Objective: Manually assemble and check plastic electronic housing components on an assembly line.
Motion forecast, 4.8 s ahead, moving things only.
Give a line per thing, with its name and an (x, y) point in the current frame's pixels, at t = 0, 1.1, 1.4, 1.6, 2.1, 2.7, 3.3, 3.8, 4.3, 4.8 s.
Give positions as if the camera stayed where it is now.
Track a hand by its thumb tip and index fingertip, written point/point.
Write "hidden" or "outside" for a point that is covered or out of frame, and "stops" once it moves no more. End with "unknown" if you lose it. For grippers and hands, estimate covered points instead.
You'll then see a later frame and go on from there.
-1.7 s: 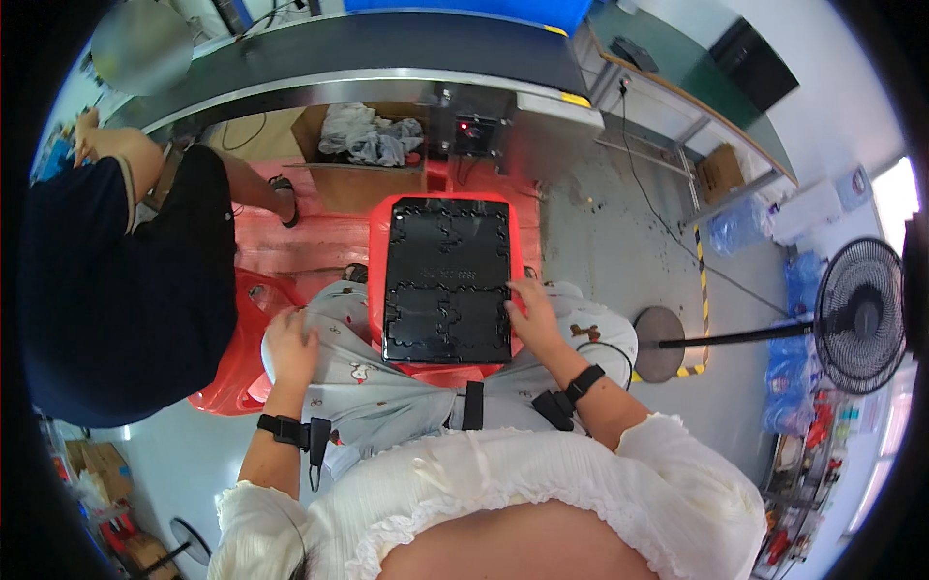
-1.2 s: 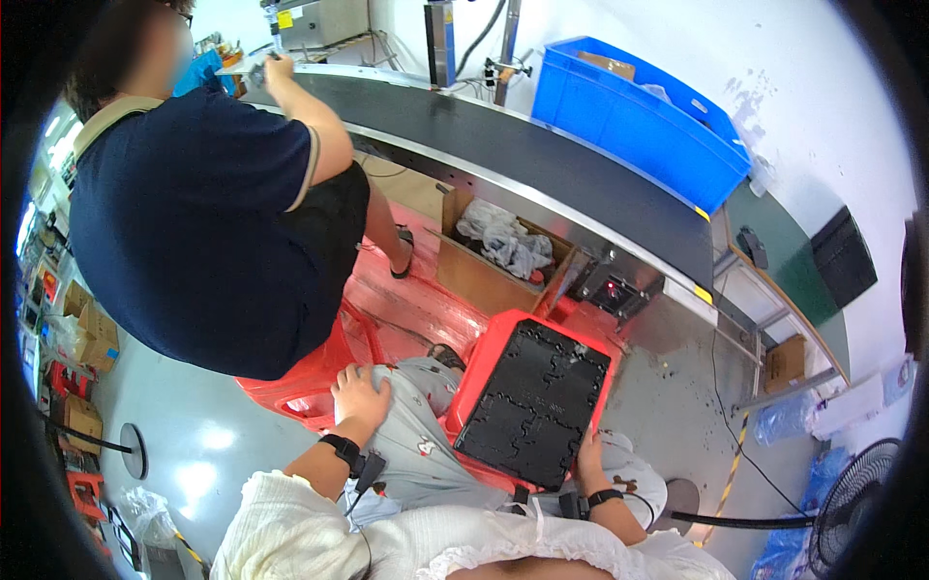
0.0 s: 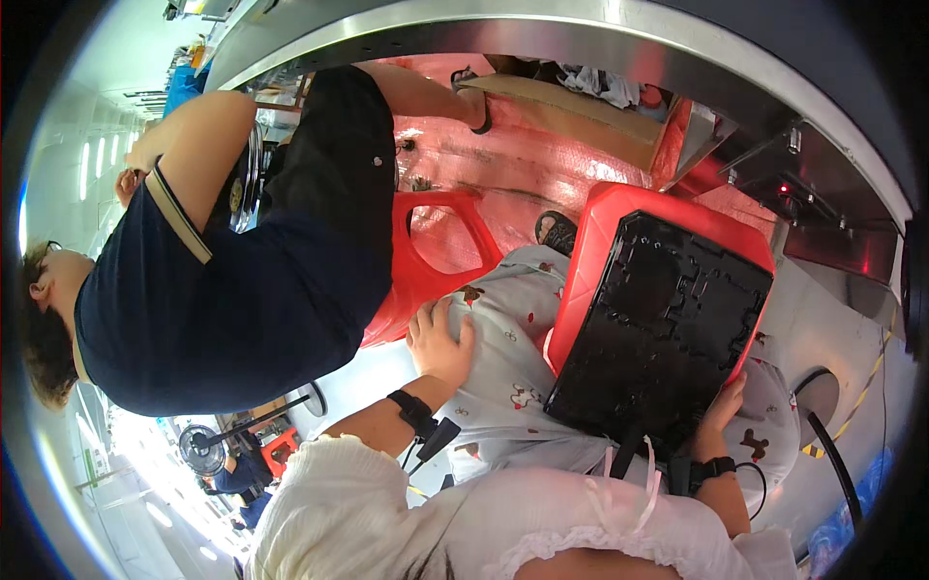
small black plastic housing: hidden hidden hidden hidden outside hidden (645, 289) (656, 283) stops
small black plastic housing: hidden hidden hidden hidden (256, 1) (256, 1) (256, 1) (256, 1) hidden (718, 331)
left hand: (467, 322)/(447, 300) (477, 315)/(461, 294) (480, 309)/(464, 286) (482, 305)/(466, 280) (481, 298)/(465, 280) (472, 292)/(460, 287) stops
right hand: (744, 370)/(726, 370) (805, 292)/(800, 303) unknown

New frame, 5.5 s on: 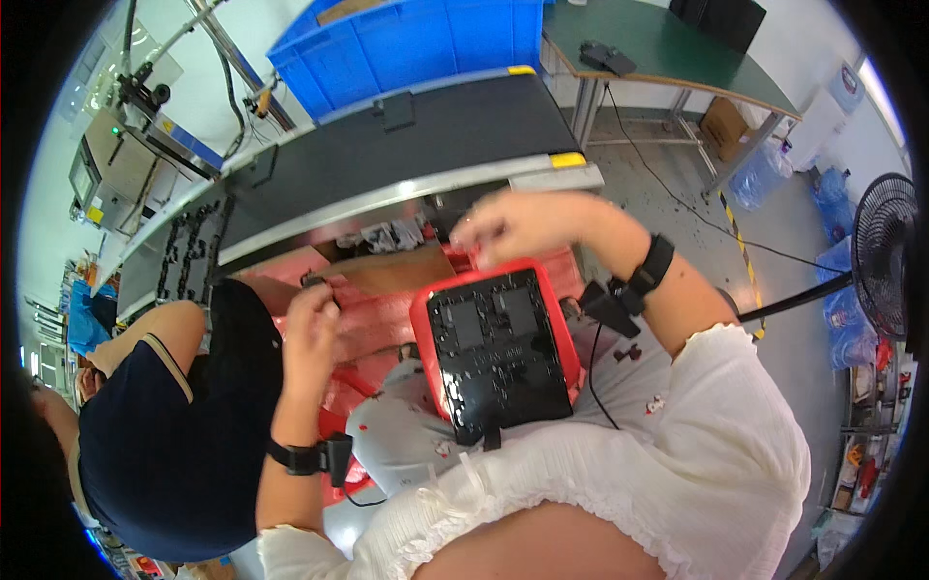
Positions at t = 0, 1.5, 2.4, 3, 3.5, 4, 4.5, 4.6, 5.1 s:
small black plastic housing: (396, 112) (534, 372) (533, 375) hidden hidden hidden hidden hidden hidden
small black plastic housing: (261, 165) (457, 281) (476, 387) hidden hidden hidden hidden hidden hidden
black molded plastic tray: (192, 249) (192, 249) (398, 165) (481, 326) (464, 350) (493, 346) stops
small black plastic housing: hidden hidden (230, 207) (230, 207) (230, 207) (230, 207) (230, 207) (230, 207) (502, 89)
left hand: (331, 317)/(327, 297) (469, 304)/(456, 244) (495, 414)/(489, 380) (405, 379)/(426, 369) (445, 393)/(435, 387) (451, 376)/(434, 387) (463, 376)/(452, 393) (466, 380)/(453, 395) (413, 257)/(401, 278)
right hand: (488, 268)/(466, 249) (549, 403)/(534, 382) (493, 211)/(458, 181) (515, 434)/(504, 432) (546, 427)/(527, 408) (629, 406)/(604, 373) unknown

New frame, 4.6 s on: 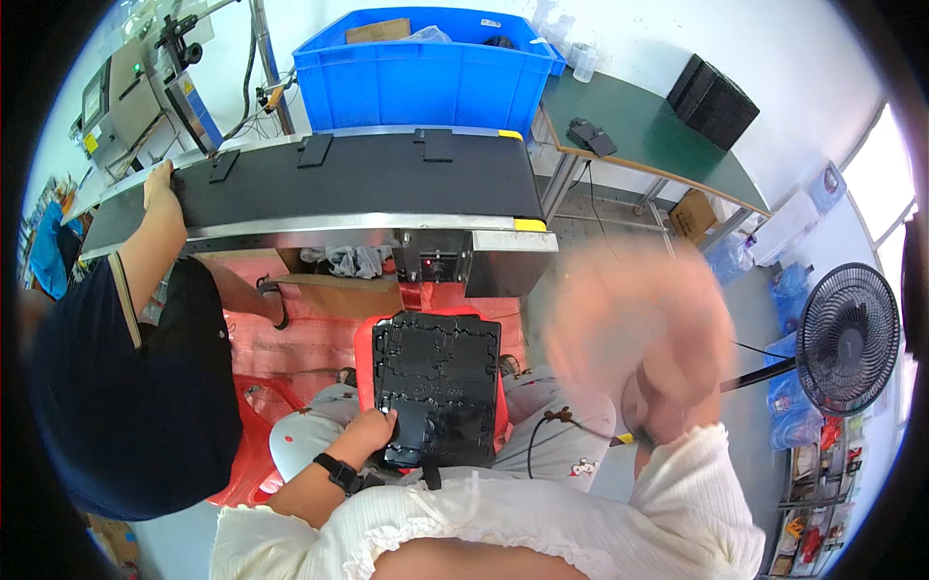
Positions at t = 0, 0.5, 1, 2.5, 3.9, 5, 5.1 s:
small black plastic housing: (436, 145) (488, 145) (467, 343) (445, 345) (455, 355) (459, 363) hidden
small black plastic housing: (314, 149) (314, 149) (410, 147) (402, 354) (402, 354) (402, 354) hidden
small black plastic housing: (224, 165) (224, 165) (224, 165) (454, 141) (465, 428) stops
small black plastic housing: hidden (198, 163) (198, 163) (198, 163) (431, 406) (411, 441) (411, 441)
black molded plastic tray: hidden hidden (121, 233) (121, 233) (121, 233) (425, 208) (411, 287)
left hand: (397, 412)/(382, 425) (372, 283)/(356, 300) (422, 162)/(412, 130) (354, 191)/(354, 174) (435, 433)/(432, 377) (367, 320)/(373, 314) (338, 331)/(355, 323)
right hand: (614, 349)/(552, 316) (483, 153)/(508, 153) (468, 343)/(479, 359) (456, 147)/(483, 149) (455, 381)/(459, 355) (476, 279)/(472, 265) (410, 396)/(403, 369)

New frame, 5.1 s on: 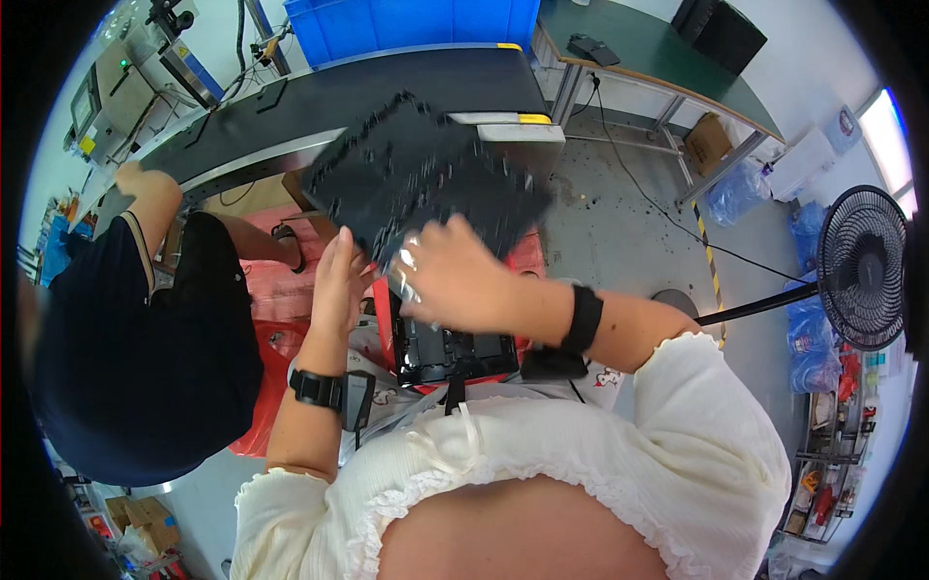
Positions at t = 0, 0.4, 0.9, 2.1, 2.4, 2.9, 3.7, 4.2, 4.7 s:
black molded plastic tray: (421, 188) (430, 314) (443, 306) (449, 301) stops
small black plastic housing: (270, 97) (270, 97) (270, 97) (490, 46) (468, 122) (471, 251) stops
small black plastic housing: (193, 133) (193, 133) (193, 133) (193, 133) (397, 36) (415, 194) (417, 259) stops
small black plastic housing: hidden hidden (284, 72) (284, 72) (284, 72) (284, 72) (284, 72) (465, 48) (483, 315)
small black plastic housing: hidden hidden hidden (209, 108) (209, 108) (209, 108) (209, 108) (209, 108) (364, 77)
left hand: (349, 235)/(366, 230) (374, 294)/(377, 294) (395, 291)/(387, 300) (366, 76)/(366, 40) (404, 86)/(402, 59) (417, 245)/(414, 184) (430, 285)/(428, 254) (344, 94)/(341, 67) (383, 91)/(371, 65)
right hand: (424, 292)/(416, 264) (462, 370)/(461, 330) (478, 364)/(467, 333) (508, 61)/(495, 39) (490, 144)/(476, 130) (476, 276)/(469, 251) (412, 96)/(407, 89) (473, 59)/(474, 35) (496, 317)/(477, 302)

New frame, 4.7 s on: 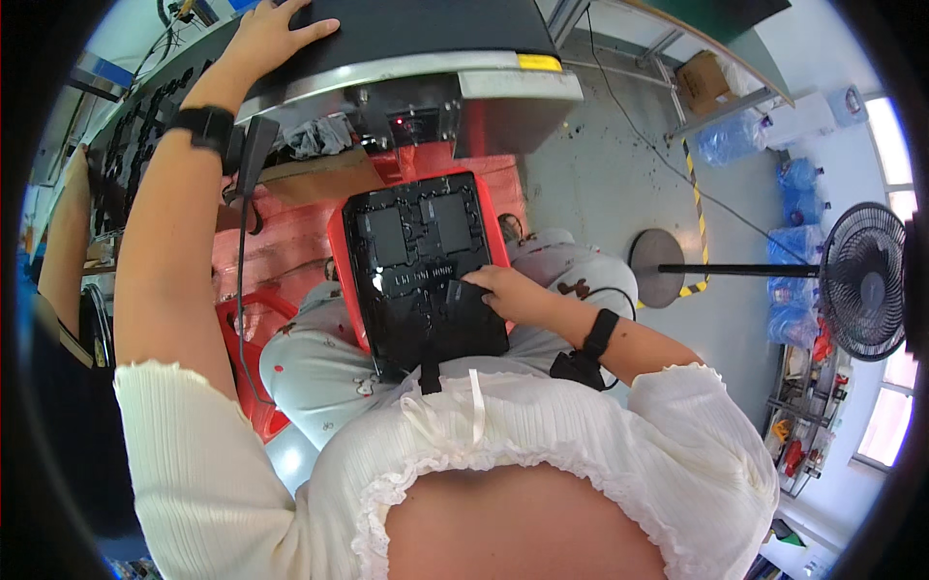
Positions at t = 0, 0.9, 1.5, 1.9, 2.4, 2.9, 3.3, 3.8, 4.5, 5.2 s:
small black plastic housing: (295, 14) (403, 325) hidden hidden hidden hidden hidden hidden hidden hidden
black molded plastic tray: (131, 145) (131, 145) (379, 287) (418, 277) (418, 273) (426, 272) stops
small black plastic housing: hidden hidden (200, 38) (200, 38) (200, 38) (200, 38) outside (360, 237) (384, 234) (384, 234)
small black plastic housing: hidden hidden hidden (51, 256) (51, 256) (51, 256) (51, 256) (51, 256) (51, 256) (416, 197)
left hand: (321, 29)/outside (416, 347)/(409, 307) (306, 321)/(314, 301) (369, 295)/(360, 290) (361, 313)/(349, 303) (282, 334)/(275, 342) (282, 334)/(277, 345) (279, 332)/(275, 341) (277, 328)/(272, 327) (302, 28)/outside
right hand: (481, 297)/(458, 279) (421, 256)/(388, 221) (385, 372)/(354, 344) (452, 333)/(443, 303) (471, 332)/(456, 304) outside outside (364, 222)/(356, 200) outside (433, 198)/(423, 179)

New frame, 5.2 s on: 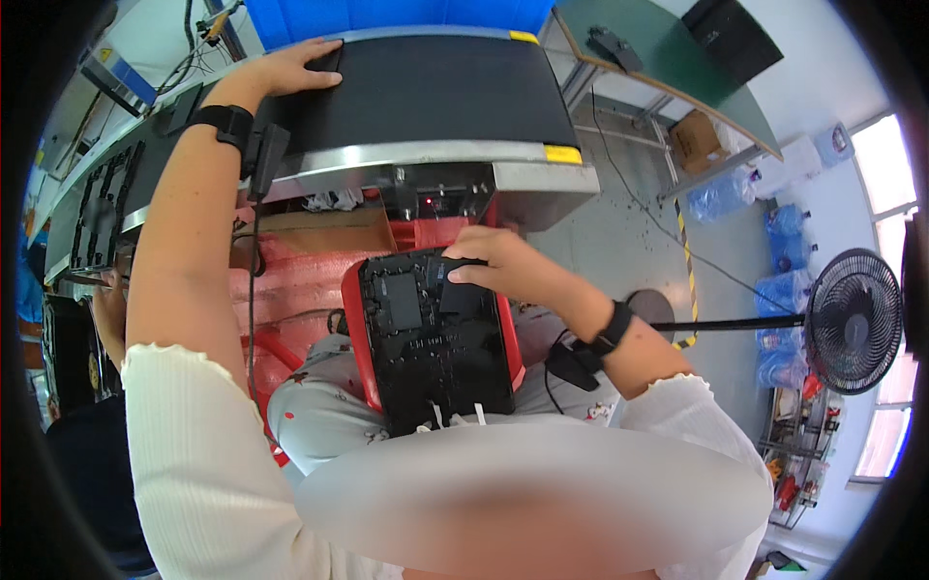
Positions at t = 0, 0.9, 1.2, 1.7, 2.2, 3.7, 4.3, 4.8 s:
small black plastic housing: (325, 61) (410, 391) (405, 385) (405, 383) (417, 386) hidden hidden hidden
small black plastic housing: (177, 110) (177, 110) (177, 110) (403, 36) (477, 368) hidden hidden hidden
black molded plastic tray: (105, 206) (105, 206) (105, 206) (105, 206) (288, 170) (437, 338) stops
small black plastic housing: hidden hidden hidden (95, 172) (95, 172) (95, 172) (95, 172) (389, 48)
left hand: (335, 83)/(337, 43) (421, 414)/(418, 370) (424, 409)/(417, 376) (415, 398)/(412, 371) (243, 169)/(260, 166) (377, 347)/(377, 346) (290, 385)/(281, 389) (293, 384)/(285, 392)
right hand: (458, 276)/(449, 257) (447, 322)/(443, 300) (352, 84)/(346, 62) (399, 47)/(407, 14) (478, 375)/(474, 349) (484, 322)/(493, 326) (368, 75)/(362, 35) (383, 55)/(393, 31)

